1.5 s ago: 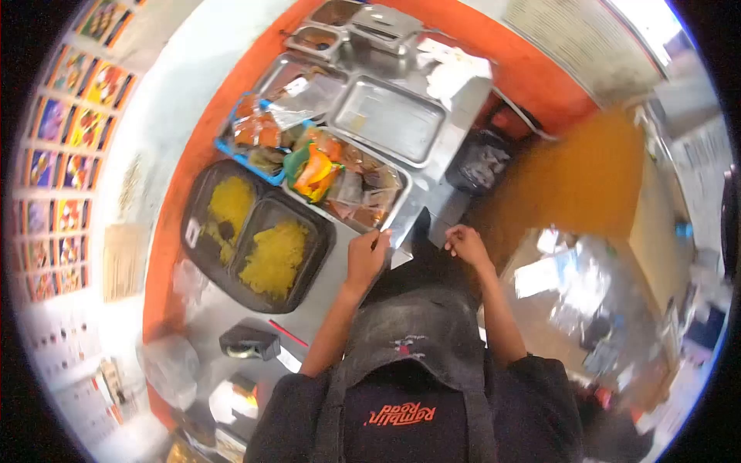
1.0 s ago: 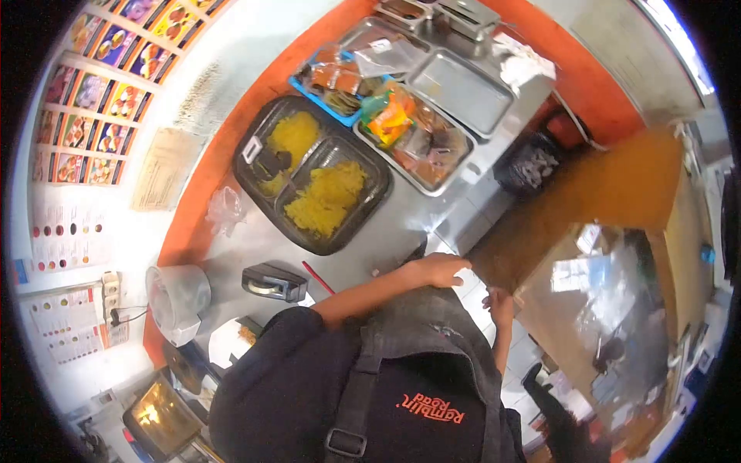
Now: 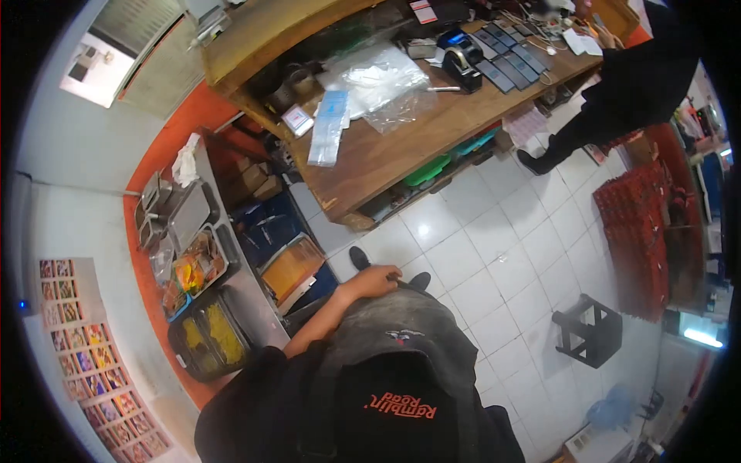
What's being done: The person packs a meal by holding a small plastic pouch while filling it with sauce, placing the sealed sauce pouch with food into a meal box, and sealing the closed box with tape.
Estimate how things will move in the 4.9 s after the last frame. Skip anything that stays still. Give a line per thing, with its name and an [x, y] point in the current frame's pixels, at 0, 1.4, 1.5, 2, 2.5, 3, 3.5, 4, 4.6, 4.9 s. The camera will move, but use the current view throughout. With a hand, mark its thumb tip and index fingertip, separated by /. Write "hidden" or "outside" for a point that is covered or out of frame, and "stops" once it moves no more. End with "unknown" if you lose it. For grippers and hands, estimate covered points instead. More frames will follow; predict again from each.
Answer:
pack of small plastic pouches: [298, 120] [274, 235] [263, 246] [215, 277] [215, 294] [242, 320] [240, 301] [256, 303] [246, 284] [230, 296]
left hand: [395, 284]/[399, 276] [225, 230]/[221, 221] [217, 245]/[220, 240] [177, 290]/[177, 275] [181, 305]/[187, 290] [225, 327]/[242, 336] [209, 284]/[220, 290] [236, 282]/[242, 283] [222, 282]/[225, 281] [209, 299]/[212, 299]
right hand: [458, 349]/[459, 353] [211, 228]/[215, 223] [198, 242]/[198, 236] [180, 282]/[170, 286] [177, 285]/[173, 293] [217, 327]/[220, 322] [228, 296]/[227, 293] [245, 294]/[240, 292] [215, 282]/[212, 281] [207, 294]/[207, 303]

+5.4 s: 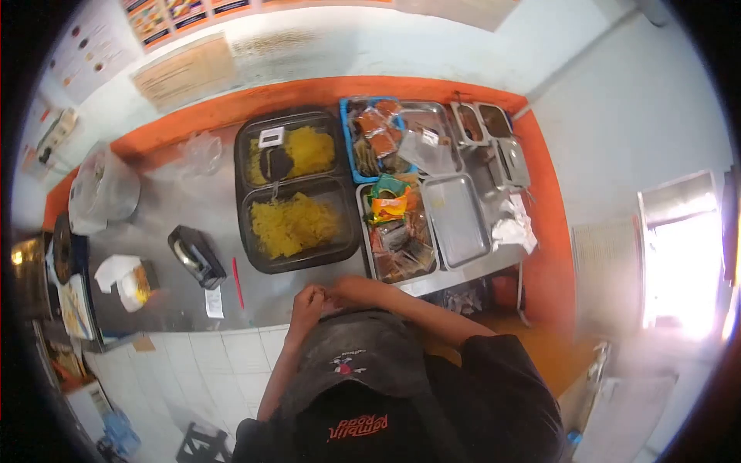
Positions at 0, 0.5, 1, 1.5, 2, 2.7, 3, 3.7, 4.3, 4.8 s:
pack of small plastic pouches: [328, 301] [325, 304] [331, 289] stops
small clear plastic pouch: hidden hidden hidden [365, 252] [495, 244] [502, 218] [498, 210] [490, 197] [493, 192] [489, 179]
left hand: [319, 293]/[322, 297] [333, 317]/[330, 289] [323, 298]/[314, 278] [383, 271]/[380, 265] [502, 244]/[497, 238] [505, 216]/[498, 219] [497, 220]/[493, 215] [489, 195]/[486, 192] [487, 188]/[492, 191] [479, 173]/[483, 178]
right hand: [339, 306]/[333, 299] [329, 309]/[330, 308] [340, 281]/[340, 278] [387, 260]/[383, 257] [493, 237]/[487, 238] [506, 219]/[504, 219] [496, 213]/[495, 204] [490, 197]/[486, 197] [498, 187]/[498, 196] [495, 173]/[493, 181]

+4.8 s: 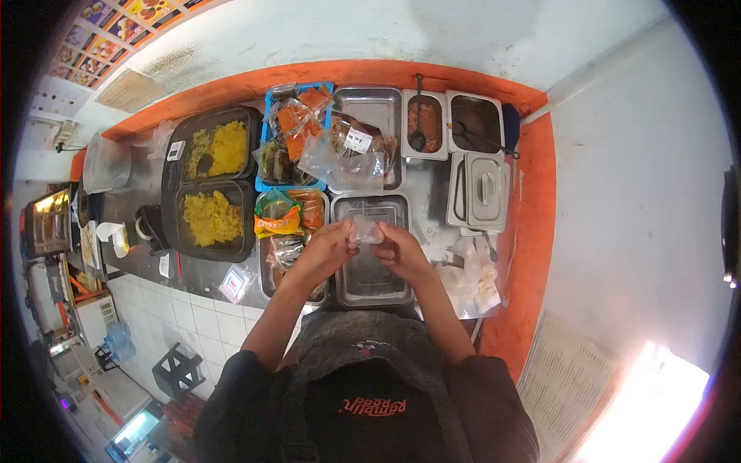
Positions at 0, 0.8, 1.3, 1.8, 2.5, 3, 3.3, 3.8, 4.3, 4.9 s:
small clear plastic pouch: [366, 231] [372, 235] [370, 233] [369, 232] [379, 240] [383, 232] [381, 236] [365, 214] [357, 188] [363, 189]
black long-handled sauce spoon: [418, 116] [418, 116] [418, 116] [418, 116] [418, 116] [418, 116] [418, 116] [418, 116] [418, 117] [442, 124]
left hand: [347, 221]/[354, 229] [368, 232]/[374, 230] [381, 250]/[373, 213] [379, 243]/[373, 224] [390, 256]/[392, 233] [387, 250]/[389, 210] [377, 247]/[390, 219] [371, 225]/[372, 194] [367, 195]/[365, 178] [376, 204]/[369, 177]
right hand: [384, 223]/[377, 234] [383, 244]/[383, 233] [379, 241]/[375, 231] [387, 232]/[384, 227] [386, 267]/[374, 243] [392, 260]/[378, 232] [389, 246]/[372, 232] [374, 231]/[373, 201] [416, 85]/[429, 83] [443, 131]/[444, 129]

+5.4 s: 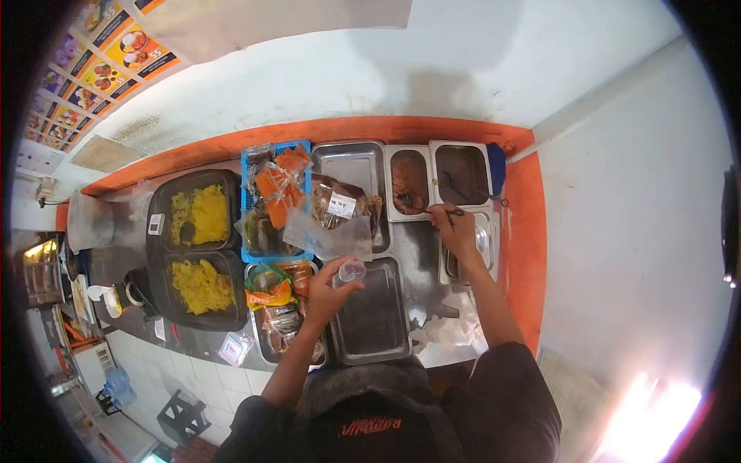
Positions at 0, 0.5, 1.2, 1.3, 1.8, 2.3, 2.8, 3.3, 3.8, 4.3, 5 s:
small clear plastic pouch: [351, 272] [335, 268] [379, 196] [381, 195] [359, 224] [378, 208] [380, 210] [391, 226] [377, 227] [382, 227] [387, 244]
black long-handled sauce spoon: [427, 208] [432, 211] [454, 189] [454, 187] [431, 211] [452, 185] stops
left hand: [361, 284]/[352, 259] [346, 280]/[334, 255] [390, 212]/[379, 185] [392, 211]/[381, 184] [367, 238]/[356, 212] [391, 222]/[379, 196] [397, 225]/[378, 197] [384, 234]/[377, 218] [365, 217]/[364, 214] [362, 217]/[361, 216] [394, 259]/[394, 221]
right hand: [435, 209]/[431, 210] [446, 206]/[435, 214] [485, 181]/[471, 188] [480, 182]/[467, 187] [446, 203]/[438, 211] [487, 177]/[473, 182] [488, 184]/[492, 178] [408, 239]/[407, 231] [406, 240]/[393, 225] [408, 245]/[396, 217] [403, 265]/[388, 234]

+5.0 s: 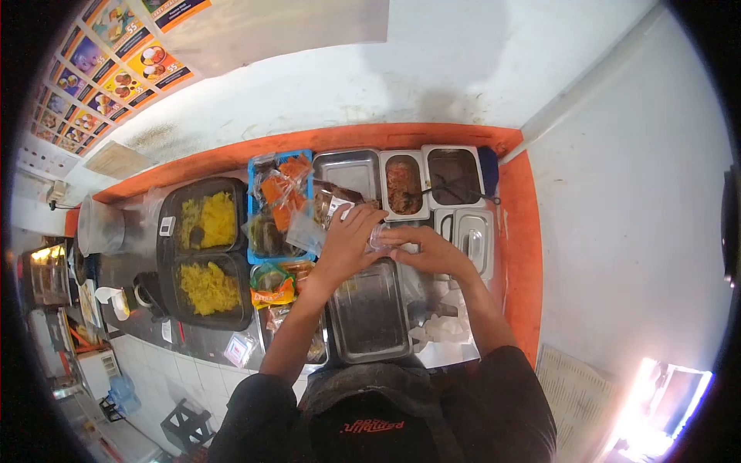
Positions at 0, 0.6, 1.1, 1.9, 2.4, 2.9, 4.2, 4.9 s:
small clear plastic pouch: [379, 236] [381, 235] [366, 236] [376, 200] [399, 201] [405, 197] [405, 189] [412, 182]
black long-handled sauce spoon: [441, 188] [441, 188] [430, 185] [447, 183] [448, 181] [457, 187] [439, 161] [435, 143]
left hand: [386, 250]/[384, 214] [387, 250]/[386, 222] [381, 249]/[368, 226] [387, 214]/[373, 190] [409, 217]/[399, 187] [412, 214]/[400, 187] [421, 197]/[409, 174] [427, 191]/[411, 168]
right hand: [394, 255]/[380, 227] [394, 258]/[389, 235] [441, 169]/[437, 181] [477, 165]/[466, 171] [482, 170]/[470, 176] [484, 176]/[471, 182] [449, 139]/[447, 154] [438, 119]/[449, 134]

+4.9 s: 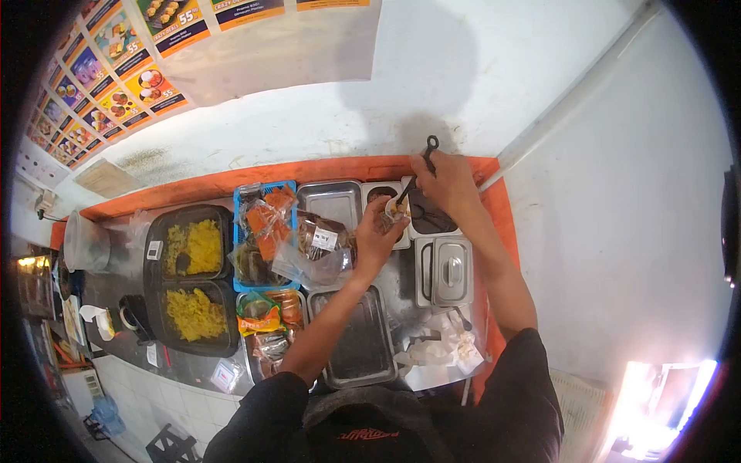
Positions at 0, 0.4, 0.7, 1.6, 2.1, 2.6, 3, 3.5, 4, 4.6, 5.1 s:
small clear plastic pouch: [394, 214] [389, 208] [397, 212] [401, 219] [399, 223] [408, 233] [418, 234] [407, 221] [403, 213] [404, 211] [401, 205]
black long-handled sauce spoon: [415, 177] [399, 187] [417, 178] [427, 182] [412, 185] [423, 199] [446, 202] [434, 189] [431, 192] [437, 195] [424, 205]
left hand: [407, 222]/[392, 200] [402, 215]/[387, 197] [409, 219]/[394, 197] [395, 220]/[391, 208] [396, 227]/[394, 211] [422, 242]/[409, 219] [426, 247]/[425, 230] [394, 219]/[406, 206] [394, 212]/[399, 195] [389, 202]/[401, 187] [386, 203]/[391, 191]
right hand: [417, 155]/[428, 168] [393, 181]/[404, 179] [417, 165]/[423, 175] [429, 165]/[433, 175] [405, 171]/[418, 183] [422, 186]/[430, 192] [441, 200]/[442, 200] [432, 182]/[439, 190] [428, 181]/[436, 176] [442, 188]/[440, 188] [424, 202]/[426, 198]

